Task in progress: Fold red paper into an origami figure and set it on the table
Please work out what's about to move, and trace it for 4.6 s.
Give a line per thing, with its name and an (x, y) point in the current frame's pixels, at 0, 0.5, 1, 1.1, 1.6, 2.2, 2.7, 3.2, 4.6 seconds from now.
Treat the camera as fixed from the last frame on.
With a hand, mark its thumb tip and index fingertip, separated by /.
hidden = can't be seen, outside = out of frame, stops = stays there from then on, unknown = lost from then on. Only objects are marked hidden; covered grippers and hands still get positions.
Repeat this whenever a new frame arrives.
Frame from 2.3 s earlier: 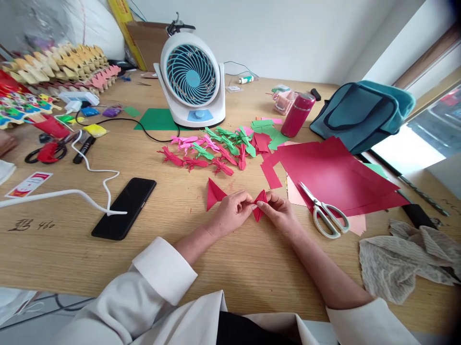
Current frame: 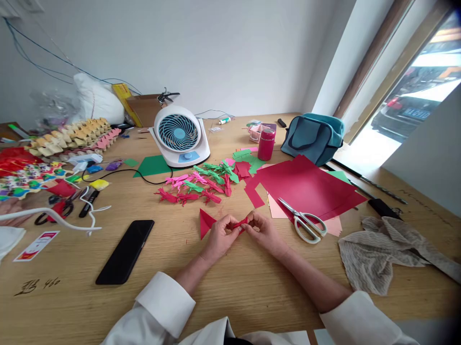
red folded origami paper: (241, 223) (241, 224) (241, 225) (241, 225) (245, 231) (246, 228) (245, 237) stops
right hand: (241, 225)/(246, 228) (243, 224)/(245, 223) (245, 224)/(245, 225) (246, 224)/(245, 228) (243, 224)/(244, 226) (244, 224)/(246, 225) (242, 234)/(242, 237) stops

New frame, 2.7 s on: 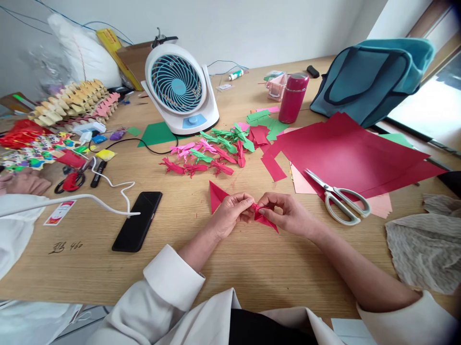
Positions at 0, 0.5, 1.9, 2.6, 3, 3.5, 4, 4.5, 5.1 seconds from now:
red folded origami paper: (262, 215) (263, 214) (262, 214) (262, 212) (261, 212) (261, 209) (262, 205) (259, 198) (260, 196)
right hand: (258, 211)/(258, 214) (258, 211)/(258, 217) (258, 213)/(259, 218) (258, 208)/(260, 214) (258, 208)/(260, 214) (261, 205)/(261, 211) (267, 198)/(265, 202) (269, 200)/(266, 206) (269, 201)/(265, 198)

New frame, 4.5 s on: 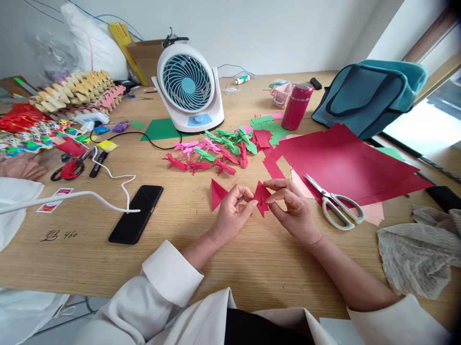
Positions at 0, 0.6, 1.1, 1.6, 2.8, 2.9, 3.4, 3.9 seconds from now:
right hand: (270, 200)/(268, 206) (271, 201)/(267, 198) (267, 198)/(266, 200) (263, 202)/(267, 195) (260, 205)/(265, 204) (262, 202)/(266, 202) (255, 206)/(262, 207) (258, 201)/(261, 206)

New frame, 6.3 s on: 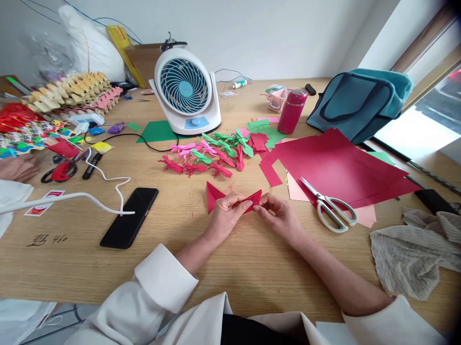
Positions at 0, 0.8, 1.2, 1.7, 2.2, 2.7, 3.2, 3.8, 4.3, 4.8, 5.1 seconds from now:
red folded origami paper: (252, 200) (253, 202) (253, 201) (253, 199) (260, 202) (261, 215) (259, 221) stops
left hand: (252, 202)/(254, 203) (251, 205)/(250, 208) (252, 204)/(249, 209) (250, 202)/(250, 204) (251, 205)/(253, 209) (257, 218)/(253, 221) (255, 227)/(259, 228) stops
right hand: (252, 209)/(258, 211) (255, 206)/(257, 211) (257, 205)/(259, 209) (258, 204)/(261, 209) (257, 206)/(257, 204) (264, 221)/(261, 221) (262, 229)/(263, 229) stops

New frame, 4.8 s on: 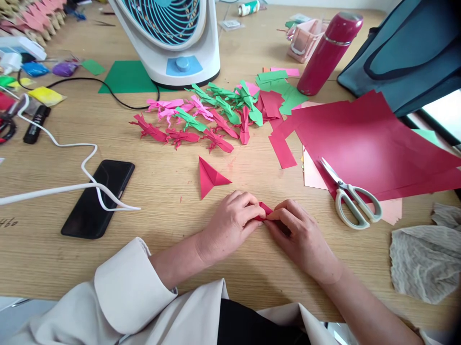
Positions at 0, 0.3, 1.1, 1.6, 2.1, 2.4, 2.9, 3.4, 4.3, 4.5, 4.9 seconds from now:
right hand: (269, 221)/(267, 223) (269, 220)/(266, 223) (269, 220)/(268, 224) (279, 220)/(275, 223) (274, 220)/(271, 225) (274, 220)/(271, 224) (281, 219)/(277, 223) (279, 220)/(276, 224) (275, 216)/(278, 222) stops

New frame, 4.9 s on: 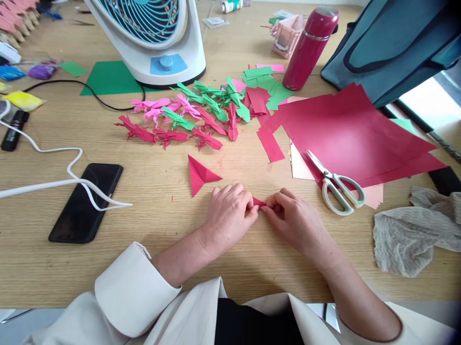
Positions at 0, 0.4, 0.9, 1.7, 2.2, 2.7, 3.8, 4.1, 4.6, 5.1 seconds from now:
red folded origami paper: (259, 203) (260, 204) (261, 205) (260, 205) (261, 204) (258, 203) (249, 204) (246, 205) stops
left hand: (251, 206)/(248, 211) (252, 206)/(247, 210) (251, 205)/(247, 209) (252, 207)/(249, 210) (253, 206)/(248, 209) (254, 206)/(248, 208) (244, 210)/(245, 214) (243, 212)/(240, 218) (236, 220)/(242, 219) (233, 223)/(243, 220)
right hand: (266, 208)/(271, 214) (273, 209)/(271, 213) (273, 209)/(275, 213) (272, 208)/(278, 210) (278, 204)/(276, 204) (268, 208)/(271, 209) (258, 209)/(258, 214) stops

